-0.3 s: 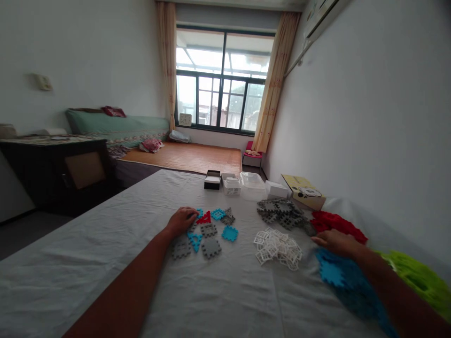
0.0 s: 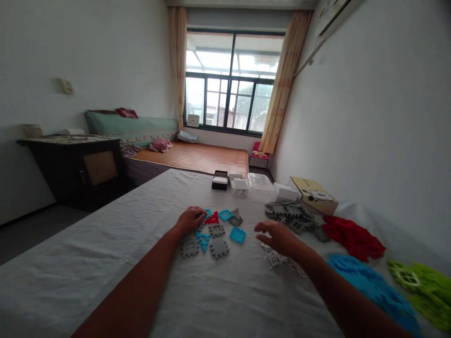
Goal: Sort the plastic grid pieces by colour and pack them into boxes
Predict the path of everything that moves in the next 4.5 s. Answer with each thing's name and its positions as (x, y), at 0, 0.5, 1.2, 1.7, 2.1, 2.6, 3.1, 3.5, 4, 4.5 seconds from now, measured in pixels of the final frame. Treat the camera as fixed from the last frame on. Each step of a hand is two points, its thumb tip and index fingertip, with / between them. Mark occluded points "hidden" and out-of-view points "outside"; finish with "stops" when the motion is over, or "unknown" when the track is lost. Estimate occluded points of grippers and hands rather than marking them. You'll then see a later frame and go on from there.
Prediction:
solid blue square piece: (237, 236) (313, 244) hidden hidden hidden hidden hidden hidden hidden hidden
blue square frame piece: (225, 215) (225, 215) (225, 215) (247, 217) (254, 219) (247, 238) (246, 237) (260, 224) hidden hidden
small grey grid piece: (236, 213) (236, 213) (236, 213) (255, 208) (263, 210) (270, 208) hidden hidden hidden hidden
right hand: (262, 235)/(258, 233) (314, 255)/(315, 245) (241, 226)/(237, 217) (257, 210)/(253, 208) (263, 212)/(260, 210) (271, 209)/(268, 205) (252, 246)/(243, 230) (265, 234)/(260, 222) (304, 247)/(301, 243) (248, 223)/(244, 213)

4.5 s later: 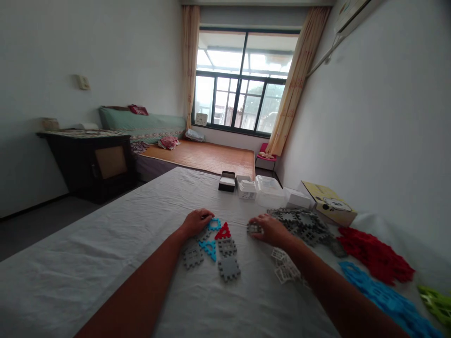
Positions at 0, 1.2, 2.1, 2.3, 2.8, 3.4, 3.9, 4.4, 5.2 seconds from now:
blue square frame piece: (214, 224) (275, 237) hidden hidden hidden hidden hidden hidden hidden
blue triangle piece: (209, 249) (209, 249) (209, 249) (209, 243) (209, 242) (275, 246) hidden hidden hidden
red triangle piece: (223, 232) (223, 232) (223, 232) (223, 232) (223, 232) (223, 232) (223, 232) (233, 234) hidden
right hand: (258, 230)/(253, 219) (278, 235)/(276, 229) (208, 259)/(210, 248) (217, 249)/(212, 246) (214, 254)/(212, 245) (284, 245)/(278, 245) (329, 256)/(319, 251) (240, 238)/(233, 233) (391, 234)/(388, 240)

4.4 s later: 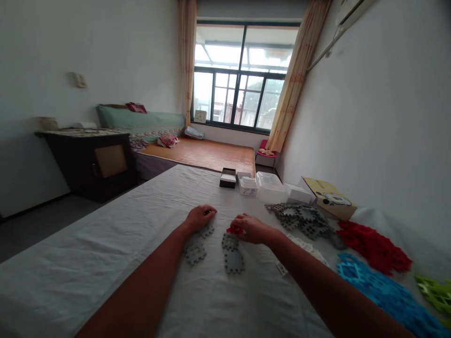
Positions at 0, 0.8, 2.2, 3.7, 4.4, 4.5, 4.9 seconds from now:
grey square frame piece: (230, 242) (230, 242) (286, 207) hidden hidden hidden hidden
small grey grid piece: (206, 231) (206, 231) (206, 231) (206, 231) (262, 204) (285, 201) hidden
left hand: (214, 213)/(216, 213) (215, 212)/(216, 212) (213, 213)/(216, 214) (213, 211)/(216, 211) (209, 203)/(211, 203) (210, 203)/(212, 203) (207, 201)/(209, 201)
right hand: (242, 233)/(234, 228) (389, 226)/(386, 232) (278, 206)/(276, 205) (264, 235)/(267, 235) (263, 211)/(262, 205) (282, 204)/(282, 201) (203, 259)/(197, 240)

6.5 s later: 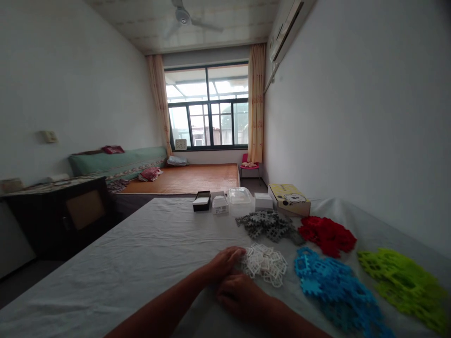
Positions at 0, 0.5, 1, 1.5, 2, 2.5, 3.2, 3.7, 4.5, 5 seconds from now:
black cardboard box: (202, 201) (202, 201) (202, 201) (202, 201) (202, 203) (203, 222) (205, 280) (210, 288) (215, 287) (219, 290)
white rectangular box insert: (202, 201) (202, 201) (202, 201) (202, 201) (202, 201) (199, 207) (192, 221) (193, 235) stops
bunch of lime green pieces: (400, 276) (400, 276) (400, 276) (400, 276) (400, 276) (400, 276) (400, 276) (400, 276) (391, 268) (385, 264)
left hand: (240, 253)/(247, 253) (232, 244)/(242, 250) (234, 244)/(242, 252) (205, 214)/(209, 209) (195, 207)/(200, 208) unknown
right hand: (221, 302)/(218, 307) (219, 296)/(220, 300) stops

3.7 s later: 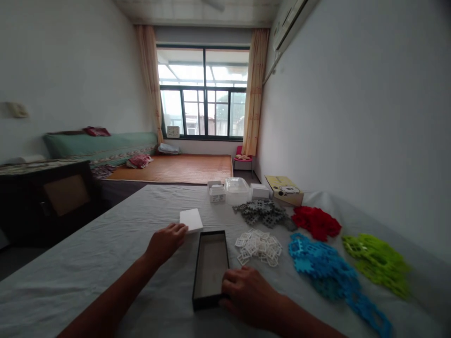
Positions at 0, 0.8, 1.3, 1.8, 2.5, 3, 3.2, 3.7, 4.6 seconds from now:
black cardboard box: (211, 269) (214, 268) (218, 270) (220, 270) (222, 270) (223, 270) (225, 270) (226, 273) (221, 272)
bunch of lime green pieces: (376, 256) (367, 248) (362, 245) (358, 243) (360, 241) (345, 212) (272, 214) (218, 260) (217, 260)
left hand: (182, 235)/(188, 230) (212, 238)/(212, 232) (213, 235)/(213, 236) (212, 236)/(213, 237) (210, 236)/(212, 237) (210, 237)/(211, 238) (209, 238)/(211, 240) (205, 234)/(210, 241) (209, 237)/(212, 236)
right hand: (223, 310)/(224, 296) (357, 245)/(363, 230) unknown

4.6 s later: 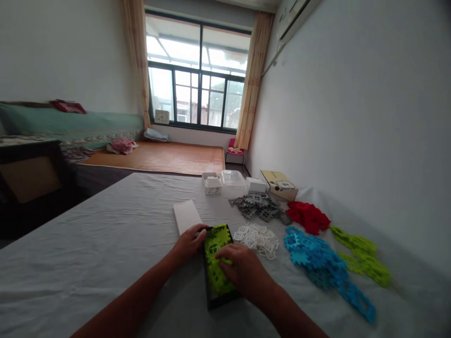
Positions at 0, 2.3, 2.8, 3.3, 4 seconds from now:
bunch of lime green pieces: (219, 256) (225, 273) stops
bunch of lime green pieces: (354, 245) hidden hidden hidden (214, 253)

